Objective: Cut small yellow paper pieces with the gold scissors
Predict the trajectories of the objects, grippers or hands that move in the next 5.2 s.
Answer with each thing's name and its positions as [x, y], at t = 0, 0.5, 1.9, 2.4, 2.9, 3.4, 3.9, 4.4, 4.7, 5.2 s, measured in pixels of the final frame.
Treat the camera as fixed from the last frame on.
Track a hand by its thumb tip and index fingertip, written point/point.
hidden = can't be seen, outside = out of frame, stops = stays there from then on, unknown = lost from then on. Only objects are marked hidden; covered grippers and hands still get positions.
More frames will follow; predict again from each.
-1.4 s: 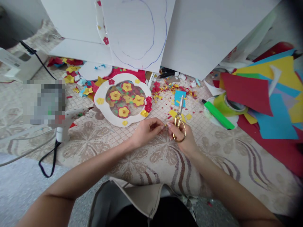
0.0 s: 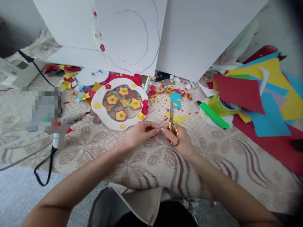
gold scissors: [171, 124] [174, 133] [174, 142] stops
small yellow paper piece: [160, 129] [159, 127] [157, 124] stops
left hand: [161, 131]/[160, 132] [158, 126]/[157, 127] stops
right hand: [162, 129]/[164, 132] [174, 135]/[170, 144] [170, 147]/[180, 155] [170, 147]/[178, 155] [170, 148]/[180, 155] [169, 148]/[179, 156] [168, 147]/[177, 154] [169, 146]/[177, 154] [169, 146]/[179, 154] [170, 147]/[180, 155]

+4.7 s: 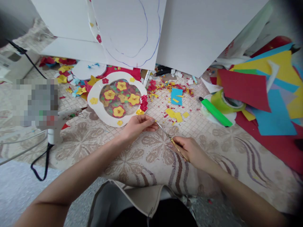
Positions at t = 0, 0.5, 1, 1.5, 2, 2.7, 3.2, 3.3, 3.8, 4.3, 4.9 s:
gold scissors: [171, 139] [171, 140] [172, 140] [176, 142] [175, 142] [174, 142] [173, 142] [173, 142] [173, 141] [177, 138] [181, 125]
small yellow paper piece: [156, 121] [156, 122] [156, 122] [157, 123] [156, 123] [156, 124] [156, 124] [156, 124] [156, 125] [156, 124] [168, 117]
left hand: [155, 120]/[154, 123] [155, 121]/[154, 124] [155, 120]/[154, 124] [156, 122]/[154, 123] [156, 123]/[154, 125] [157, 124]/[156, 128] [157, 125]/[155, 127] [157, 125]/[155, 128] [158, 126]/[156, 128] [157, 124]/[155, 126] [168, 117]/[166, 120]
right hand: [168, 144]/[178, 151] [169, 145]/[179, 153] [169, 145]/[179, 152] [172, 145]/[180, 155] [171, 146]/[180, 155] [171, 147]/[181, 155] [170, 147]/[181, 155] [170, 147]/[182, 156] [170, 146]/[182, 153] [172, 143]/[181, 149] [179, 128]/[179, 136]

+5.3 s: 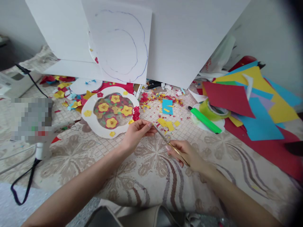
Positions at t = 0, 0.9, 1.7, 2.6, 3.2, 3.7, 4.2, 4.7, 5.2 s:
gold scissors: [169, 144] [168, 144] [175, 130] [171, 130] stops
small yellow paper piece: [152, 124] [152, 125] [156, 128] [161, 136] stops
left hand: [153, 124]/[151, 126] [153, 124]/[151, 127] [156, 129]/[155, 131] [163, 136]/[161, 139] [162, 137]/[160, 138] [162, 137]/[161, 139] [161, 137]/[160, 138] stops
right hand: [165, 149]/[173, 156] [163, 148]/[174, 155] [166, 139]/[169, 139] [163, 137]/[165, 137] stops

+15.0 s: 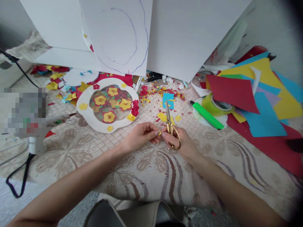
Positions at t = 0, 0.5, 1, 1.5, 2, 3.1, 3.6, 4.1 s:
gold scissors: [169, 125] [170, 127] [172, 125] [174, 124] [177, 124] [172, 135] [176, 135] [187, 125]
small yellow paper piece: [160, 133] [160, 132] [161, 131] [139, 120] hidden hidden hidden hidden
left hand: [162, 133]/[159, 135] [161, 135]/[163, 137] [160, 129]/[159, 135] [139, 120]/[137, 123] [129, 113]/[127, 116] [160, 110]/[156, 111] [158, 105]/[154, 110] [158, 129]/[152, 132]
right hand: [161, 134]/[162, 136] [163, 134]/[164, 136] [164, 131]/[164, 133] [166, 131]/[166, 133] [168, 130]/[169, 132] [181, 131]/[171, 151] [185, 132]/[176, 153] [192, 124]/[180, 137]

